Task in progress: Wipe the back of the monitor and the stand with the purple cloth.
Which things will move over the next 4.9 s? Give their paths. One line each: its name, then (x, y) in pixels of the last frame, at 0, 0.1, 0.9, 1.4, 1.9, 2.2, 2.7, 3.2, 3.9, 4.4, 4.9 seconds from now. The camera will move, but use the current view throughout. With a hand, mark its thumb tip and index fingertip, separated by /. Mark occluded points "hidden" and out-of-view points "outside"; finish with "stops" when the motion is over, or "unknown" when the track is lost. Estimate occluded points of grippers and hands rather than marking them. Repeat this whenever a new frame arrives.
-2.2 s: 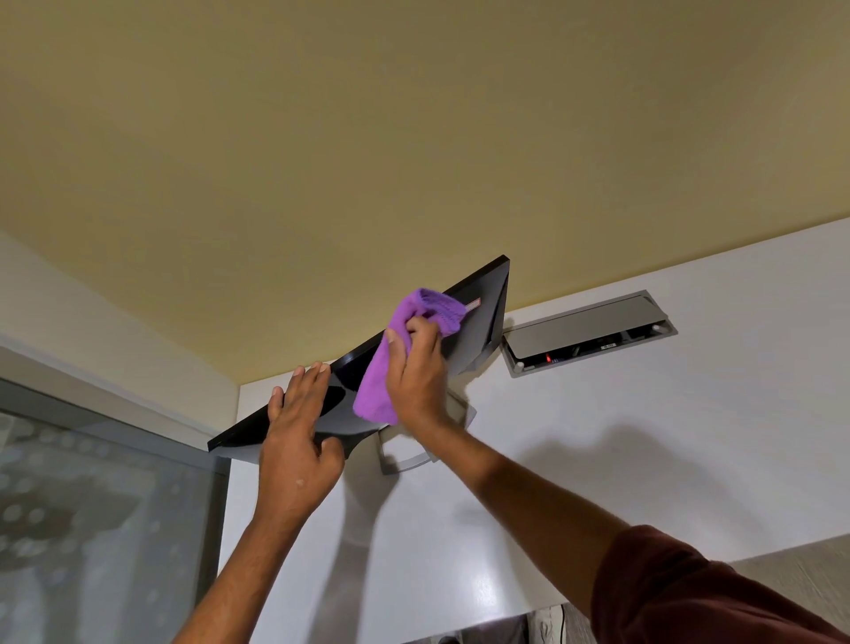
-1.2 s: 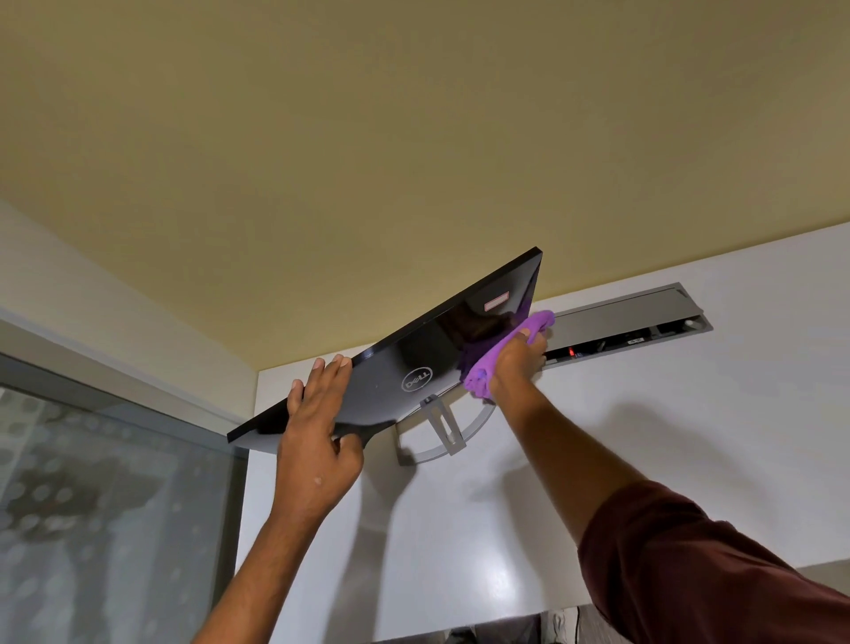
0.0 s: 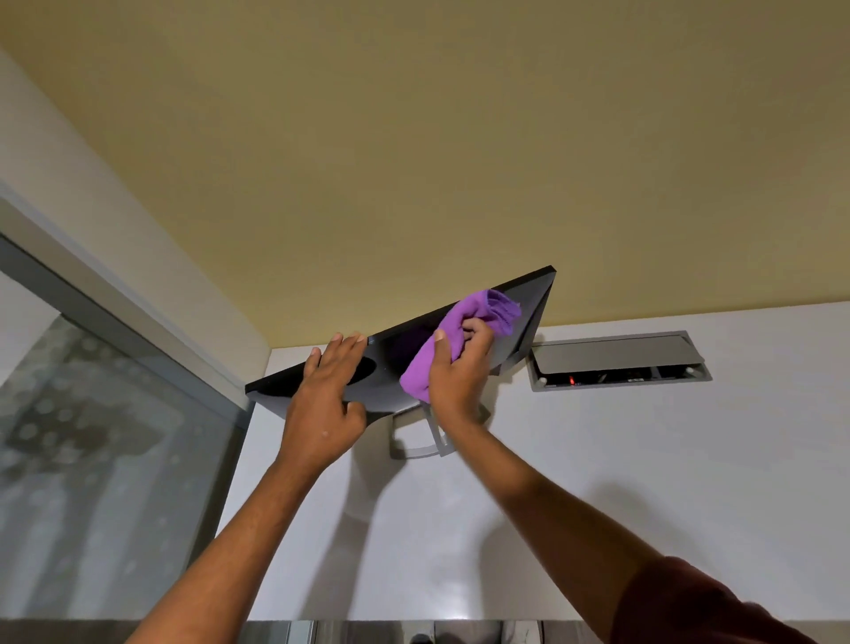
purple cloth: (454, 337) (430, 349) (442, 342) (363, 374) (406, 403) (424, 396) (339, 362) (321, 366) (344, 388) (333, 389) (355, 417)
left hand: (343, 408)/(362, 339) (344, 409)/(362, 339) (243, 445)/(264, 368) (247, 447)/(266, 371) (246, 445)/(265, 370) (245, 447)/(265, 370) (245, 449)/(265, 372) (243, 436)/(251, 368) (229, 449)/(250, 369) (241, 438)/(264, 372) (230, 449)/(268, 375)
right hand: (443, 333)/(458, 328) (413, 354)/(426, 346) (425, 356)/(438, 335) (378, 391)/(346, 389) (420, 424)/(402, 424) (428, 409)/(416, 410) (351, 376)/(314, 374) (331, 394)/(287, 390) (355, 405)/(308, 413) (333, 427)/(285, 431) (361, 447)/(327, 445)

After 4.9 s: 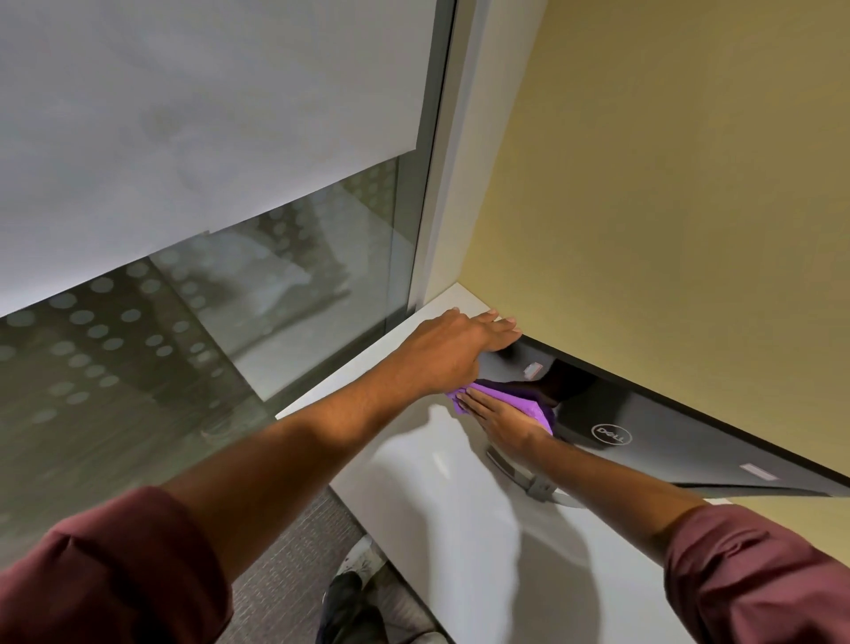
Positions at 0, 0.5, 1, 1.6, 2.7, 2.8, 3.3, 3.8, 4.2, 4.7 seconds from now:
purple cloth: (505, 404) (524, 405) (549, 369) (592, 373) (525, 385) (524, 388) (541, 423) (617, 457) (688, 440) (761, 445)
left hand: (447, 354)/(517, 326) (453, 357)/(521, 322) (462, 354)/(514, 318) (429, 360)/(486, 315) (441, 350)/(492, 309) (447, 354)/(498, 311) (499, 382)/(560, 341) (572, 408)/(642, 371) stops
right hand: (489, 430)/(465, 401) (511, 429)/(486, 402) (521, 383)/(489, 356) (595, 397)/(569, 345) (514, 406)/(485, 372) (510, 412)/(482, 378) (511, 444)/(493, 409) (627, 482)/(577, 456) (680, 458)/(651, 430) (769, 484)/(780, 430)

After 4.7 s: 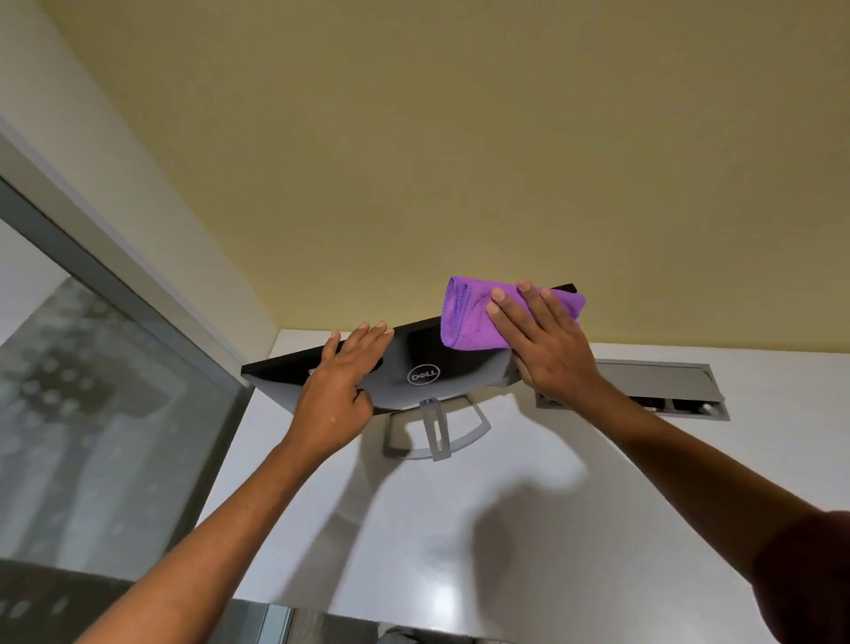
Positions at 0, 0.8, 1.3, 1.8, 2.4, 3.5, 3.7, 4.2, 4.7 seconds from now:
purple cloth: (505, 313) (549, 334) (545, 368) (512, 391) (507, 436) (479, 441) (471, 446) (478, 440) (470, 457)
right hand: (533, 334)/(500, 296) (521, 343)/(553, 334) (540, 357)/(527, 372) (500, 378)/(500, 391) (504, 433)/(500, 447) (463, 444)/(478, 414) (454, 454)/(469, 427) (468, 450)/(479, 423) (455, 466)/(465, 444)

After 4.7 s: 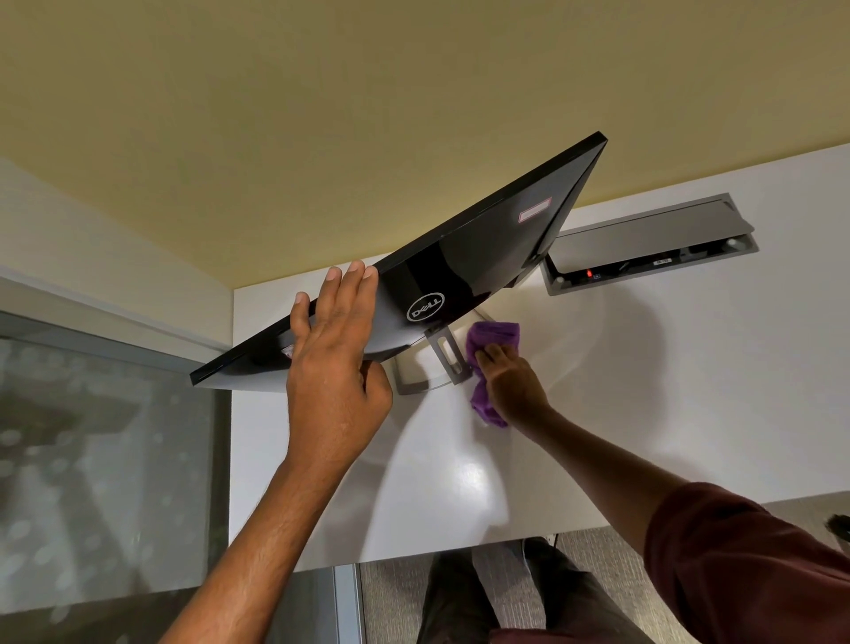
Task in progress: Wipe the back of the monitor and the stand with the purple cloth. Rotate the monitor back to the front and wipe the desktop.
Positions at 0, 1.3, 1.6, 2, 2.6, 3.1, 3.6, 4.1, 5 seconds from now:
black Dell monitor: (417, 292) (417, 292) (417, 292) (417, 292) (417, 292) (417, 292) (417, 292) (417, 292) (406, 313)
purple cloth: (493, 370) (399, 405) (396, 390) (399, 393) (436, 389) (475, 408) (530, 425) (531, 457) (542, 468)
left hand: (354, 365)/(361, 270) (242, 415)/(263, 322) (242, 421)/(262, 322) (247, 417)/(262, 321) (251, 416)/(263, 321) (254, 417)/(264, 324) (256, 413)/(264, 324) (261, 415)/(270, 329) (196, 388)/(193, 382)
right hand: (479, 385)/(483, 359) (390, 385)/(397, 377) (383, 396)/(386, 371) (393, 414)/(388, 369) (469, 424)/(423, 389) (491, 438)/(460, 413) (529, 457)/(526, 421) (522, 495)/(522, 451) (478, 271)/(471, 239)

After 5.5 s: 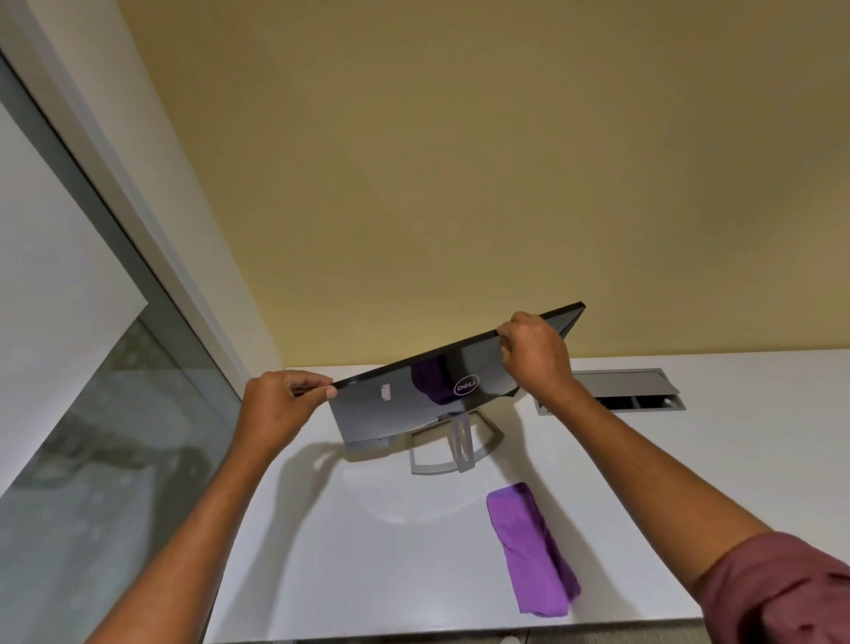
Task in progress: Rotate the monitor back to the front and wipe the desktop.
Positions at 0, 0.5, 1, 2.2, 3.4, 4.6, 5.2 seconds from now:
black Dell monitor: (454, 378) (454, 383) (455, 391) (454, 420) (451, 414) stops
left hand: (332, 391)/(331, 386) (337, 413)/(334, 410) (355, 450)/(350, 445) (445, 525)/(447, 509) (509, 505)/(518, 488) (550, 468)/(558, 437) (397, 419)/(391, 394)
right hand: (519, 348)/(515, 356) (507, 356)/(502, 339) (508, 360)/(491, 328) (499, 359)/(460, 325) (481, 343)/(432, 328) (423, 352)/(414, 325) (529, 408)/(515, 376)

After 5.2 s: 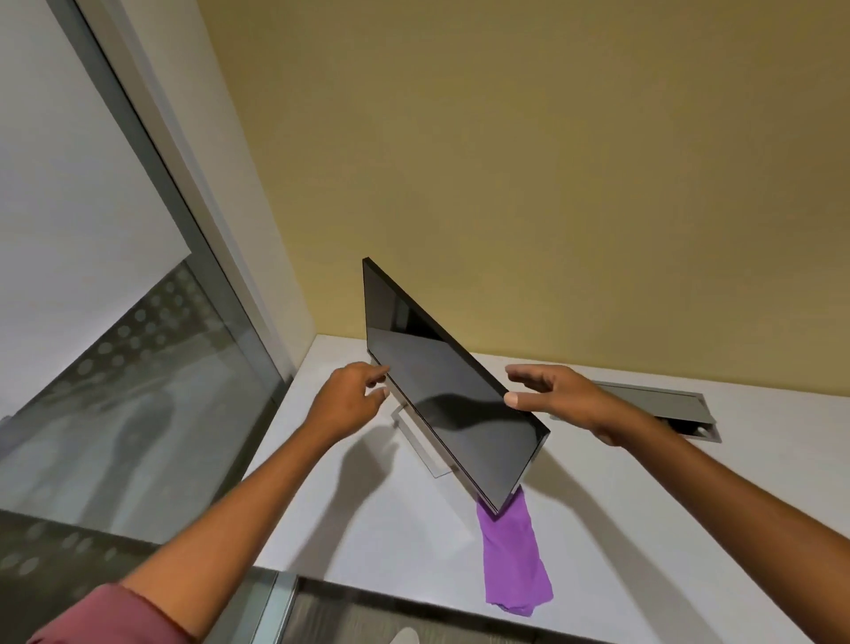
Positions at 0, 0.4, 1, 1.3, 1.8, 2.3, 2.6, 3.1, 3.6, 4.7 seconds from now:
black Dell monitor: (445, 390) (441, 384) (443, 385) (445, 382) (452, 383) (456, 381) stops
purple cloth: (513, 551) (513, 551) (513, 551) (513, 551) (513, 551) (513, 551) (513, 551) (513, 551) (513, 551) (506, 535)
left hand: (385, 387)/(386, 364) (360, 306)/(361, 280) (354, 280)/(373, 260) (350, 281)/(366, 267) (341, 285)/(349, 279) (337, 304)/(342, 297) (334, 313)/(339, 307) (332, 322)/(338, 317) (344, 342)/(327, 305) (424, 526)/(417, 487)
right hand: (508, 396)/(506, 365) (523, 416)/(505, 397) (543, 433)/(544, 415) (561, 421)/(562, 413) (588, 396)/(593, 393) (601, 367)/(604, 364) (604, 353)/(608, 350) (604, 339)/(607, 335) (590, 391)/(596, 392) (516, 535)/(523, 537)

